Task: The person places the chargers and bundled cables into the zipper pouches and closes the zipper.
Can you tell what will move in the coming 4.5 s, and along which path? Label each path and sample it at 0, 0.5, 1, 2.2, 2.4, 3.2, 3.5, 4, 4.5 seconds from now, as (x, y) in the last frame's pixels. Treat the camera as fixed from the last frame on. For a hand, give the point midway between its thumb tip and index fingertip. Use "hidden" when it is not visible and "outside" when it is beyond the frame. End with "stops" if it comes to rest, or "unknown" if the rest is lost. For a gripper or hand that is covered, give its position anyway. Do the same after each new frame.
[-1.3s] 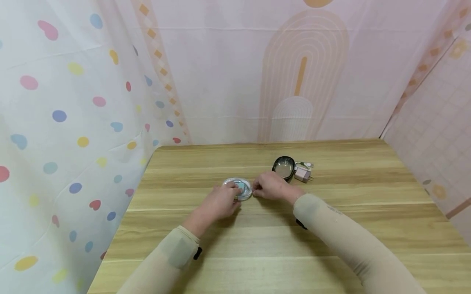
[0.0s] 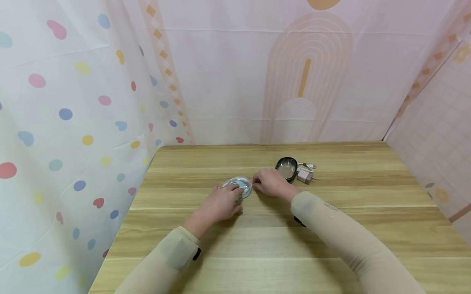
clear white-rimmed zipper pouch: (238, 188) (237, 188) (237, 188) (238, 188) (238, 188) (238, 188) (239, 188) (236, 184) (230, 179)
left hand: (233, 197) (233, 198) (233, 198) (233, 200) (232, 200) (228, 194) (227, 192) (223, 189) (247, 186)
right hand: (243, 185) (242, 191) (242, 192) (241, 194) (240, 196) (241, 202) (248, 203) (262, 201) (281, 200)

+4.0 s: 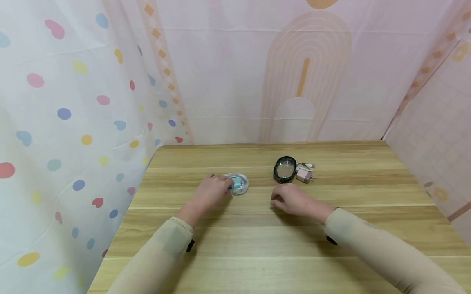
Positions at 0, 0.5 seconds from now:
left hand: (222, 188) (246, 185)
right hand: (261, 201) (280, 199)

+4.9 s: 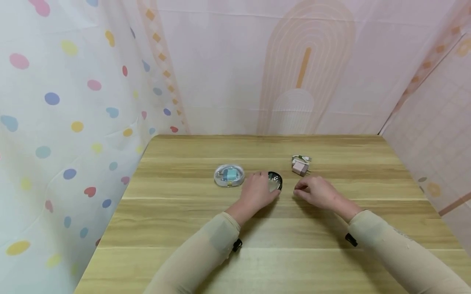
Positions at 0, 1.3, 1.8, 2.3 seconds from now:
clear black-rimmed zipper pouch: (271, 184) (260, 188) stops
left hand: (261, 183) (250, 181) (251, 184) (253, 186)
right hand: (283, 191) (276, 191) (282, 184) (293, 161)

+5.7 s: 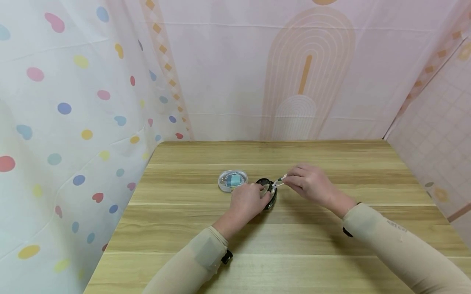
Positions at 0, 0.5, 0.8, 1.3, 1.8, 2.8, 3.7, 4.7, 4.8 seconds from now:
bundled white cable: (278, 183) (280, 193) (280, 197) (277, 198) (272, 199) (269, 197) stops
right hand: (271, 181) (277, 195) (278, 198) (272, 200) (267, 202) (262, 199) (263, 205) (255, 208) (255, 208)

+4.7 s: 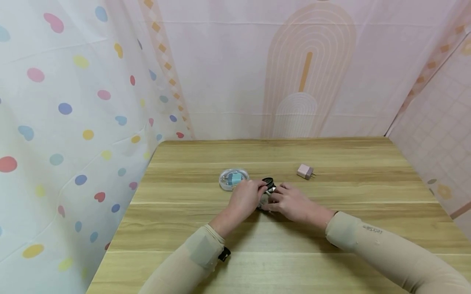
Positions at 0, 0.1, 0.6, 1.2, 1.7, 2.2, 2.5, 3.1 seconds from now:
left hand: (256, 186) (256, 185) (256, 186) (256, 186) (257, 193) (259, 199) (259, 199) unknown
right hand: (256, 207) (256, 207) (261, 204) (261, 203) (264, 201) (279, 192) (289, 180) unknown

